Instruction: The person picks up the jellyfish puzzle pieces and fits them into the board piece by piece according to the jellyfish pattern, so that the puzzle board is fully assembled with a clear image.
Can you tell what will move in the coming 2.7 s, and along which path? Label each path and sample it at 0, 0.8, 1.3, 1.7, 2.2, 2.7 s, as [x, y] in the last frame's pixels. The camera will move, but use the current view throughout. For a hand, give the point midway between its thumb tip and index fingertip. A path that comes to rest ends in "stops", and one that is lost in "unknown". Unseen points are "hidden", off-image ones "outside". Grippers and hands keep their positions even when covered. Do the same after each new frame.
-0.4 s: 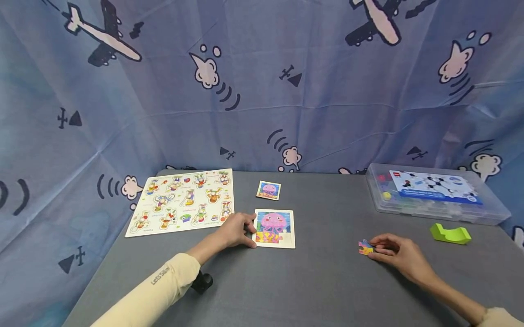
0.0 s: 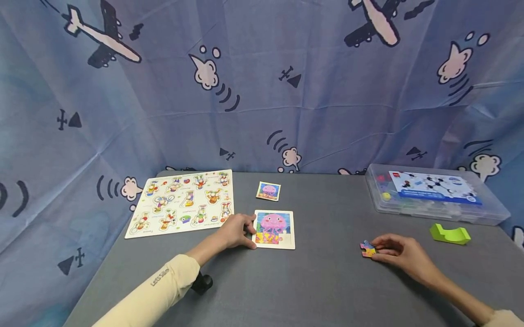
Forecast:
small colorful jigsaw puzzle piece: [368, 249] [355, 240] [339, 237] [321, 234] [303, 232] [291, 231]
right hand: [381, 249] [368, 239] [352, 238] [334, 234] [316, 231] [305, 231]

